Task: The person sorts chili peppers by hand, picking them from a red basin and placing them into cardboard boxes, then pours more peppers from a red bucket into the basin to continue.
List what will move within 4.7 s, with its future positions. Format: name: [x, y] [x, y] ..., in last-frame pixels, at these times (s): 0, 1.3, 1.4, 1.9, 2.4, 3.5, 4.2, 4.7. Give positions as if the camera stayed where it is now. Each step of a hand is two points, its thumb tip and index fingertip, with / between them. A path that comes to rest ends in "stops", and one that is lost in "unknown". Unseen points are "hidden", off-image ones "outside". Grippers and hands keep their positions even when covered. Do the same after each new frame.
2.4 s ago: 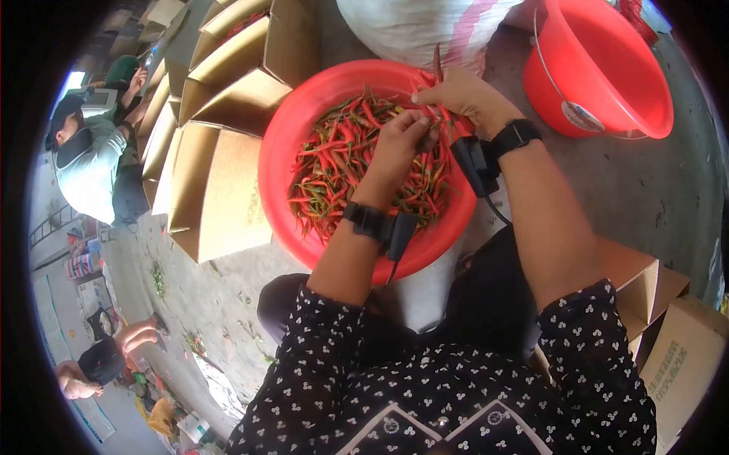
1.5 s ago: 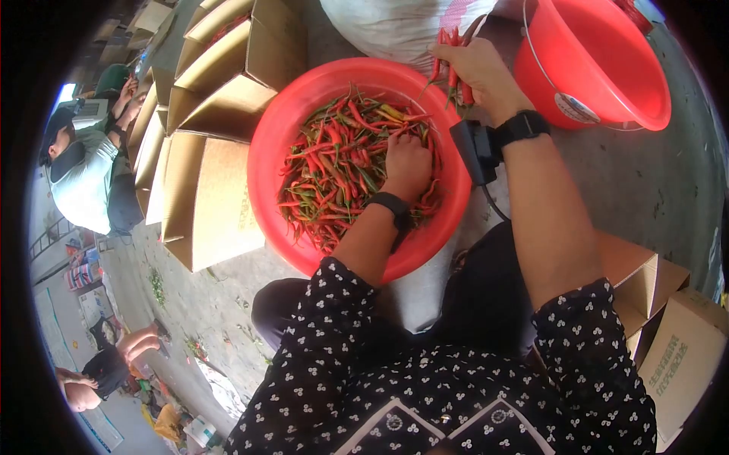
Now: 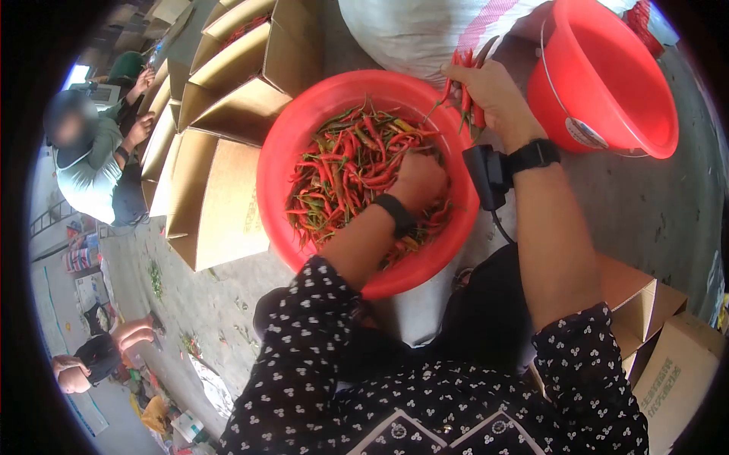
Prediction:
bunch of red chili peppers: [468, 89] [424, 100] [423, 100] [403, 130] [365, 163] [370, 177] [376, 170] [376, 172]
left hand: [433, 188]/[429, 180] [443, 197]/[434, 155] [444, 201]/[447, 171] [350, 160]/[352, 152] [308, 133]/[312, 141] [325, 158]/[332, 159] [340, 191]/[338, 190] [338, 162]/[350, 159]
right hand: [444, 69]/[449, 78] [397, 78]/[407, 89] [396, 85]/[406, 94] [368, 104]/[373, 111] [343, 148]/[346, 151] [347, 167]/[349, 168] [352, 154]/[361, 160] [353, 163]/[355, 163]

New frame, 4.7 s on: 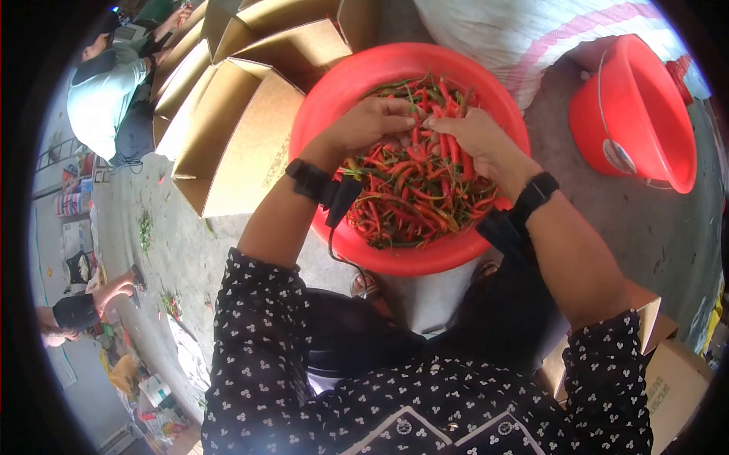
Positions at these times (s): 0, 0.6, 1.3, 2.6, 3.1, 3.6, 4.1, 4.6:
bunch of red chili peppers: [452, 139] [456, 137] [452, 134] [461, 125] [462, 127] [470, 130] [471, 128] [465, 127]
green chili pepper: hidden [378, 142] [365, 98] [354, 121] [354, 121] hidden hidden hidden
left hand: [411, 121]/[421, 121] [366, 158]/[367, 151] [373, 125]/[371, 119] [411, 163]/[414, 163] [424, 205]/[464, 186] [418, 121]/[431, 97] [398, 132]/[411, 122] [430, 224]/[440, 221]
right hand: [431, 124]/[430, 125] [430, 121]/[433, 126] [432, 120]/[431, 120] [439, 96]/[439, 103] [440, 99]/[443, 110] [455, 104]/[457, 116] [453, 100]/[455, 111] [446, 100]/[448, 112]

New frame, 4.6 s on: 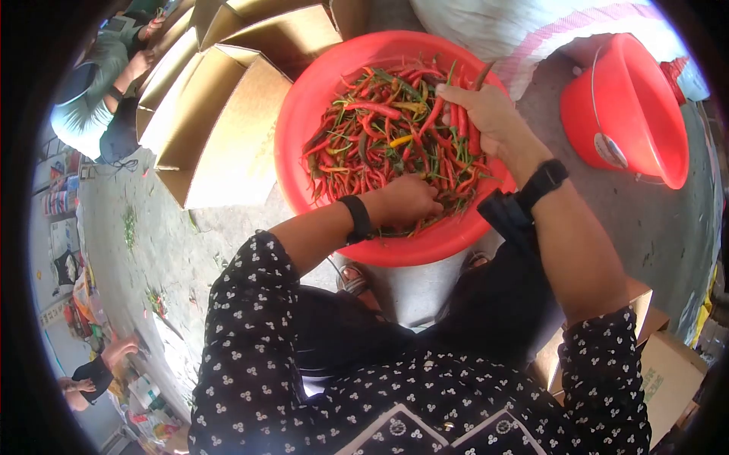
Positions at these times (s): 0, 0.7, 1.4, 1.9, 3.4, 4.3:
left hand: [420, 214]/[430, 211] [423, 204]/[425, 202] [428, 137]/[438, 126] [405, 170]/[401, 170] [387, 179]/[388, 180] [409, 144]/[404, 150]
right hand: [441, 86]/[442, 98] [444, 91]/[443, 102] [435, 109]/[435, 112] [447, 96]/[446, 107] [454, 96]/[456, 104] [434, 100]/[430, 100]

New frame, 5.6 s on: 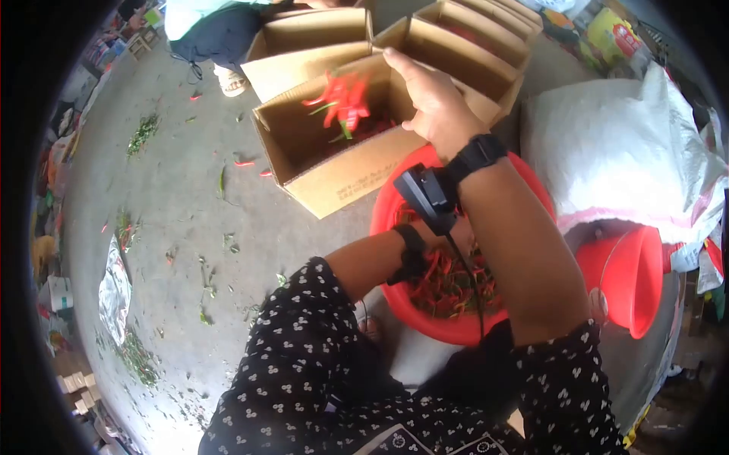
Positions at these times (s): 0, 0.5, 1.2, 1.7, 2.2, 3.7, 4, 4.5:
bunch of red chili peppers: hidden hidden hidden [520, 266] [538, 250] [527, 269] [528, 269] [519, 276]
left hand: [473, 244]/[468, 239] [474, 241]/[471, 223] [472, 297]/[468, 292] [514, 270]/[513, 274] [492, 262]/[489, 261] [434, 303]/[435, 303] [487, 279]/[482, 281] [518, 268]/[508, 271]
right hand: [394, 53]/[399, 73] [565, 222]/[558, 214] [560, 243]/[549, 240] [538, 260]/[528, 263] [546, 245]/[541, 250] [531, 262]/[523, 261] [529, 266]/[524, 265] [520, 270]/[516, 273]

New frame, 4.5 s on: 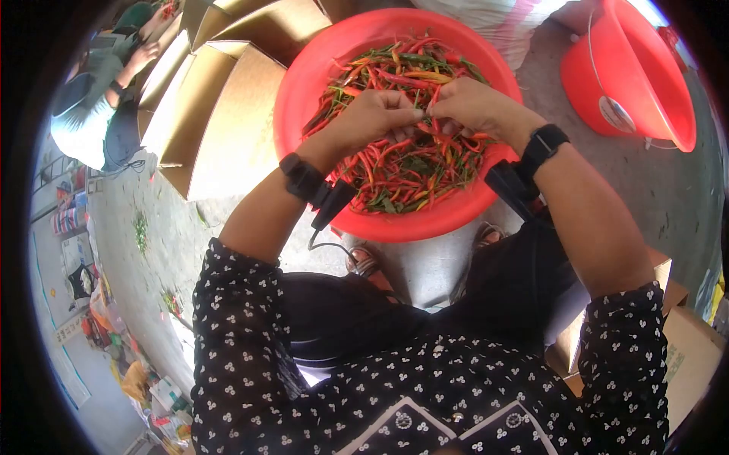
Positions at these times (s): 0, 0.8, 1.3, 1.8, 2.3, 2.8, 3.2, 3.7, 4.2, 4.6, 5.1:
bunch of red chili peppers: [435, 119] [430, 94] [433, 99] [435, 102] [421, 103] [417, 109] [412, 103] [410, 106] [504, 11] [435, 56] [419, 90]
left hand: [419, 112]/[413, 123] [364, 147]/[374, 137] [382, 139]/[386, 140] [375, 153]/[376, 153] [408, 121]/[411, 130] [410, 103]/[420, 109] [403, 91]/[404, 88] [397, 99]/[398, 99] [388, 193]/[389, 189] [399, 173]/[402, 170] [401, 117]/[412, 96]
right hand: [429, 112]/[434, 119] [431, 97]/[435, 103] [435, 104]/[437, 109] [435, 106]/[438, 109] [426, 104]/[419, 102] [416, 97]/[412, 98] [420, 90]/[419, 80] [415, 95]/[413, 90] [497, 9]/[494, 3] [433, 62]/[427, 58] [417, 95]/[418, 99]

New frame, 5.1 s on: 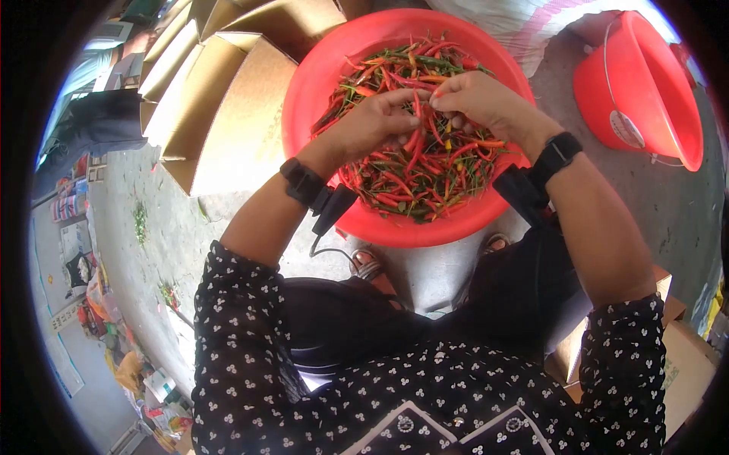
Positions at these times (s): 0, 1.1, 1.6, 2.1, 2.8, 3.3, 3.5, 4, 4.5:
bunch of red chili peppers: [439, 96] [426, 119] [442, 103] [437, 112] [429, 108] [453, 110] [455, 112] [455, 110] [467, 105]
left hand: [418, 122]/[429, 101] [410, 93]/[417, 101] [377, 145]/[378, 140] [373, 125]/[372, 117] [415, 116]/[406, 112] [362, 132]/[358, 127] [365, 131]/[359, 125] [389, 118]/[392, 130] [369, 119]/[363, 103]
right hand: [436, 101]/[437, 105] [419, 110]/[430, 119] [431, 79]/[439, 91] [429, 93]/[427, 101] [420, 89]/[417, 94] [433, 86]/[434, 94] [430, 95]/[431, 97] [428, 88]/[432, 98] [441, 87]/[445, 94]

